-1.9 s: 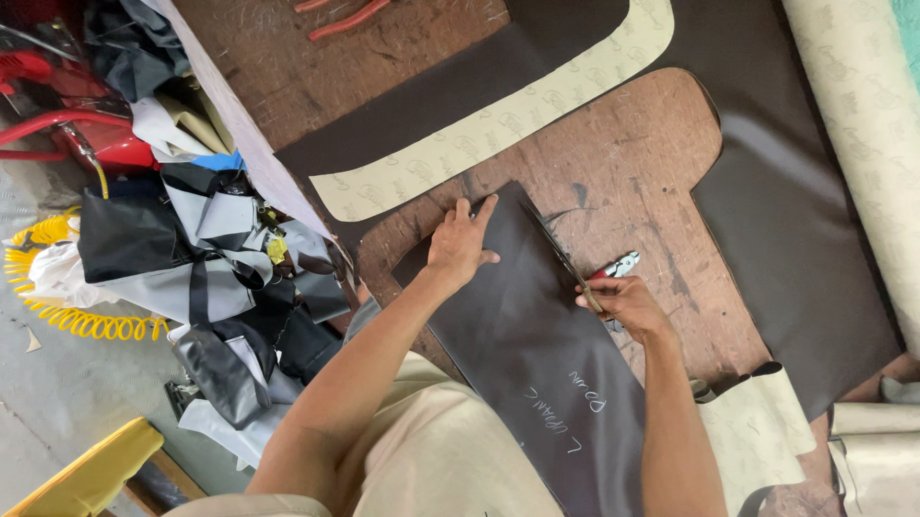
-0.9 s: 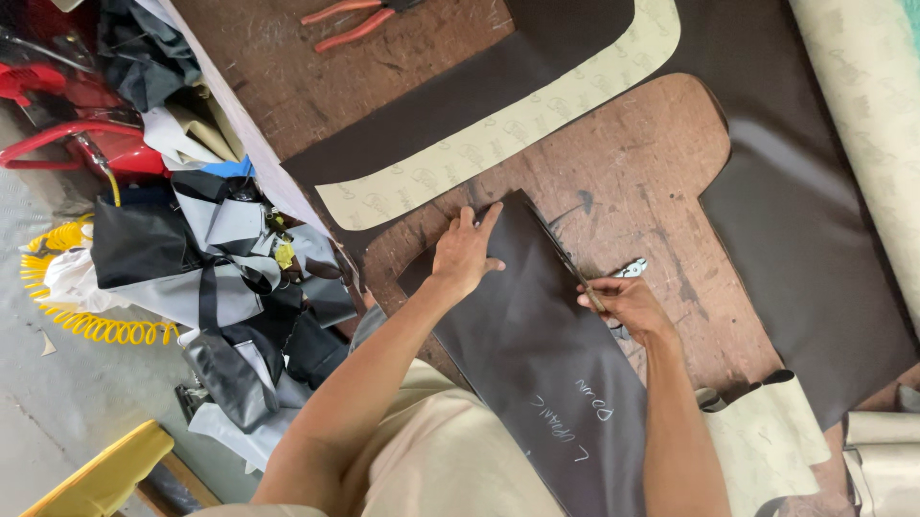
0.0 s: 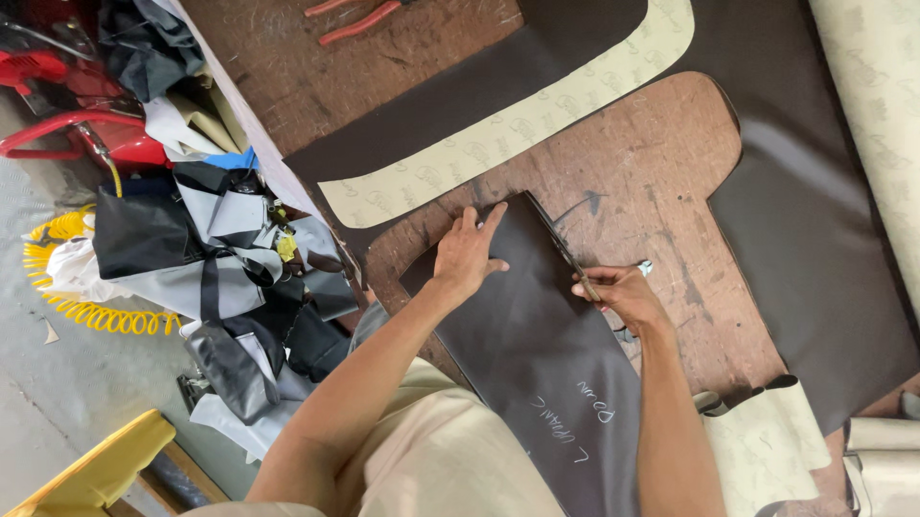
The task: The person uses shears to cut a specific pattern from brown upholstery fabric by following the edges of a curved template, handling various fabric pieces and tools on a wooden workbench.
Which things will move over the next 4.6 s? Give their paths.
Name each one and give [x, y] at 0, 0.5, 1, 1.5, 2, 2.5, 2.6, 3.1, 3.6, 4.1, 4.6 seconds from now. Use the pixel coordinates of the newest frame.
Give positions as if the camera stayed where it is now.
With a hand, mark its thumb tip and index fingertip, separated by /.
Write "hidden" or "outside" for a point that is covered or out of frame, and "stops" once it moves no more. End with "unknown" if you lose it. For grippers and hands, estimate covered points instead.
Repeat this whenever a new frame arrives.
metal shears with brass handles: [566, 254] [564, 249] [562, 246] [563, 246] [562, 244] [669, 257] [700, 295] [759, 423] [715, 391] [750, 430] [750, 430]
brown rectangular panel with white writing: [543, 366] [542, 367] [540, 365] [539, 365] [534, 369] [585, 391] [585, 391] [615, 452] [580, 426] [570, 442] [585, 449]
left hand: [504, 270]/[499, 203] [504, 271]/[500, 203] [504, 270]/[500, 202] [504, 271]/[499, 202] [502, 273]/[499, 206] [508, 267]/[508, 200] [511, 263]/[511, 197] [491, 303]/[473, 259] [537, 260]/[535, 238] [530, 254]/[524, 247] [402, 335]/[397, 312]
right hand: [575, 291]/[577, 279] [572, 286]/[574, 275] [571, 282]/[572, 269] [570, 281]/[572, 270] [568, 282]/[568, 270] [621, 296]/[630, 291] [639, 318]/[656, 321] [681, 404]/[694, 412] [649, 385]/[654, 382] [614, 404]/[627, 399] [641, 432]/[651, 431]

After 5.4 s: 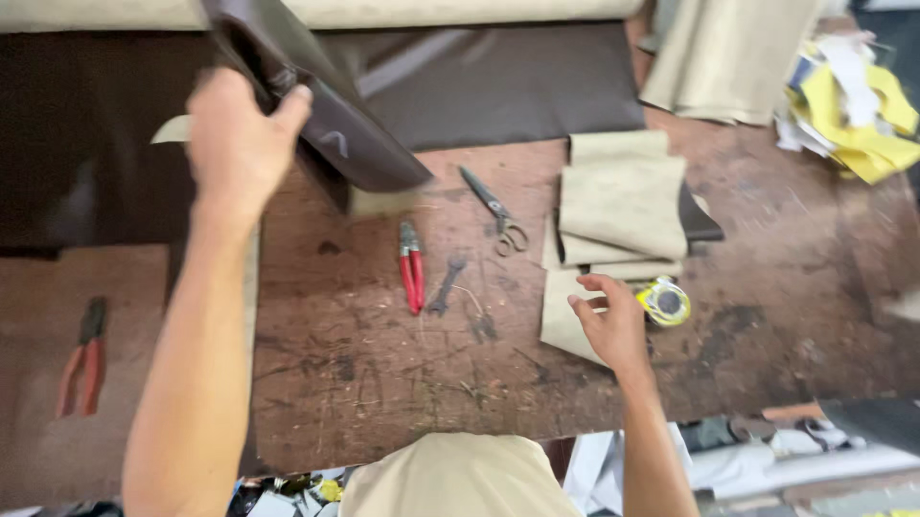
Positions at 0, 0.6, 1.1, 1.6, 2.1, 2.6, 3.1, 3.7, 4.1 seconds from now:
brown rectangular panel with white writing: [323, 122] [341, 80] stops
long rounded beige-backed fabric piece: [571, 313] [593, 296] [596, 221] [582, 255] [485, 257] [382, 304] [330, 298] [301, 45] [314, 123]
curled beige and brown fabric piece: hidden hidden hidden hidden hidden hidden [564, 265] [571, 148] [395, 162]
left hand: [317, 107]/[261, 80] [433, 338]/[429, 318] [488, 354]/[451, 273] [543, 351]/[496, 264] [380, 374]/[378, 346] [292, 404]/[295, 396] [187, 356]/[195, 347] outside [305, 91]/[304, 84]
right hand: [576, 300]/[586, 280] [618, 249]/[618, 240] [646, 121]/[652, 107] [568, 57]/[582, 24] unknown

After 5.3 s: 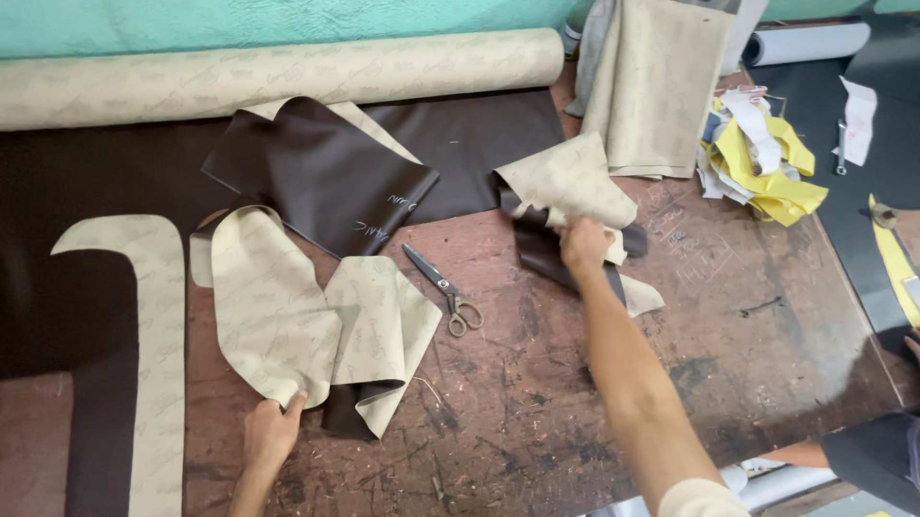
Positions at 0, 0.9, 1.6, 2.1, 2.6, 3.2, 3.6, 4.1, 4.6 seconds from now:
long rounded beige-backed fabric piece: [270, 309] [286, 307] [308, 316] [305, 307] stops
angular beige-backed fabric piece: [582, 266] [623, 132] [486, 279] [486, 289] stops
white chalk stick: hidden hidden hidden [424, 447] [443, 435] [451, 431] [452, 438] stops
left hand: [305, 393]/[284, 410] [322, 394]/[303, 413] [342, 407]/[326, 412] [422, 424]/[419, 419] [350, 448]/[332, 439] [235, 508]/outside [231, 516]/outside [234, 511]/outside [236, 510]/outside
right hand: [562, 227]/[567, 221] [803, 40]/[817, 25] [480, 395]/[470, 363] [449, 448]/[436, 413] [446, 446]/[433, 420] [453, 440]/[443, 421] stops

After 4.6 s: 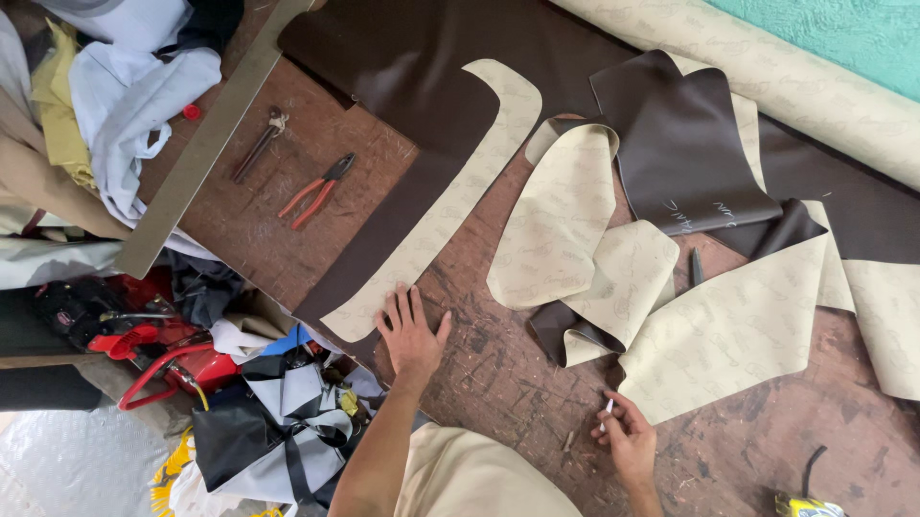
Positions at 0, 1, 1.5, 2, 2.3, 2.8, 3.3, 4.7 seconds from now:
metal shears with brass handles: [696, 269] [696, 269] [696, 269] [696, 269] [696, 269] [696, 269] [696, 269] [645, 460]
long rounded beige-backed fabric piece: [553, 218] [576, 222] [782, 307] [697, 385] stops
curled beige and brown fabric piece: [614, 290] [614, 290] [614, 290] [614, 290] [607, 287] [775, 456] stops
white chalk stick: [607, 411] hidden hidden hidden hidden hidden hidden [605, 386]
left hand: [446, 315]/[411, 287] [427, 301]/[411, 274] [385, 280]/[384, 258] [415, 282]/[423, 263] [425, 284]/[433, 269] [507, 289]/[515, 276] [684, 276]/[701, 264] [639, 301]/[650, 299]
right hand: [606, 415]/[607, 393] [550, 279]/[594, 273] [836, 376]/[850, 383] [541, 329]/[612, 322] [587, 323]/[613, 324] [738, 434]/[767, 468] [632, 424]/[629, 394] [617, 433]/[621, 434]

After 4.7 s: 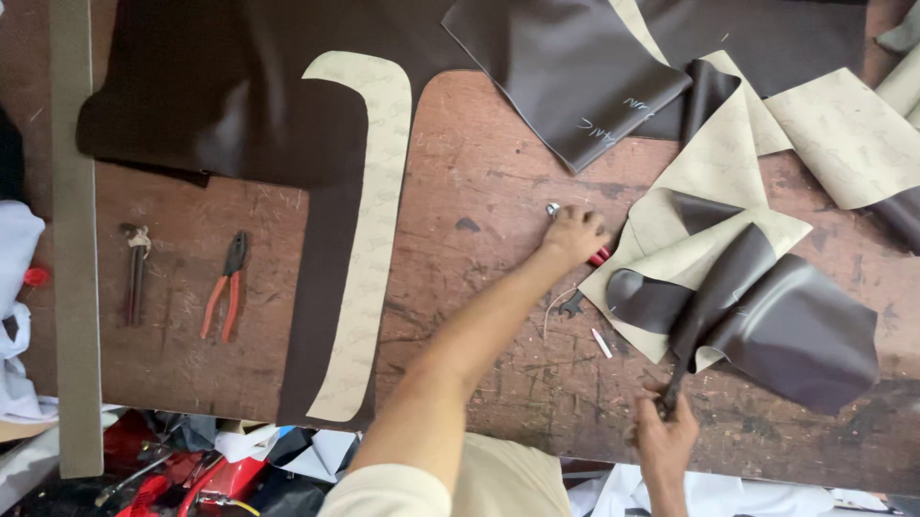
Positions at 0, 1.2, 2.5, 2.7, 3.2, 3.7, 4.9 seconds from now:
metal shears with brass handles: [673, 391] [468, 330] [473, 317] [473, 332] stops
red-handled silver pliers: [579, 236] [396, 128] hidden hidden hidden hidden hidden
curved beige template strip: [374, 223] [374, 223] [353, 326] [356, 338] [364, 354] [360, 358] [351, 346]
left hand: [598, 241]/[606, 232] [387, 129]/[394, 127] [350, 396]/[322, 378] [352, 405]/[324, 385] [364, 406]/[336, 383] stops
right hand: [643, 394]/[645, 391] [453, 330]/[463, 332] [447, 337]/[466, 328] [393, 380]/[410, 359] [374, 396]/[402, 379] stops

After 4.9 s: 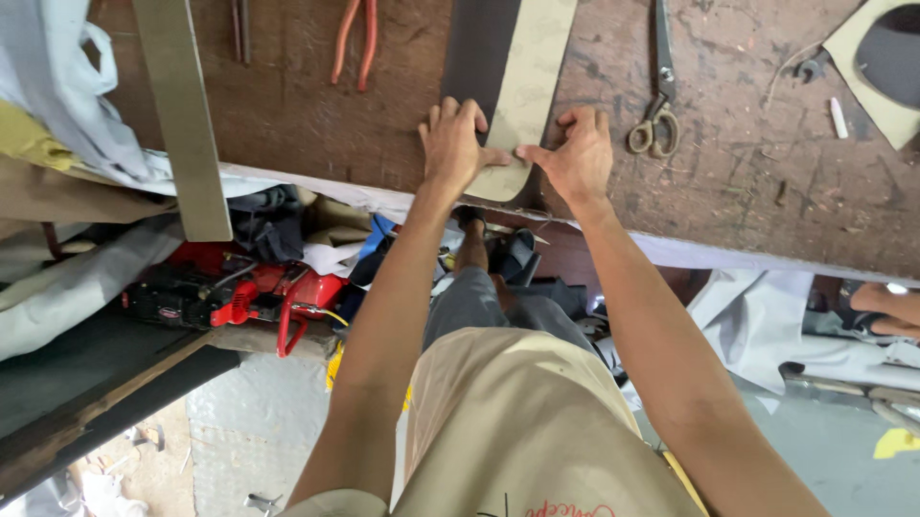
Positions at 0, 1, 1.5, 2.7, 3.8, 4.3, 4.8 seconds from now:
metal shears with brass handles: [664, 79] [664, 79] [664, 79] [664, 79] [666, 32] [673, 18] [673, 18]
orange-handled black pliers: [356, 32] [473, 42] [519, 69] [515, 73] [525, 62] stops
curved beige template strip: [535, 65] outside stops
left hand: [510, 163]/[479, 128] [480, 88]/[448, 61] [526, 119]/[489, 85] [519, 131]/[487, 85] [475, 156]/[463, 139] [495, 164]/[465, 144] [497, 168]/[469, 145]
right hand: [521, 152]/[565, 124] [522, 141]/[569, 129] [520, 163]/[556, 131] [509, 165]/[546, 124] [648, 102]/[665, 82] [522, 169]/[568, 149] [520, 169]/[575, 145]

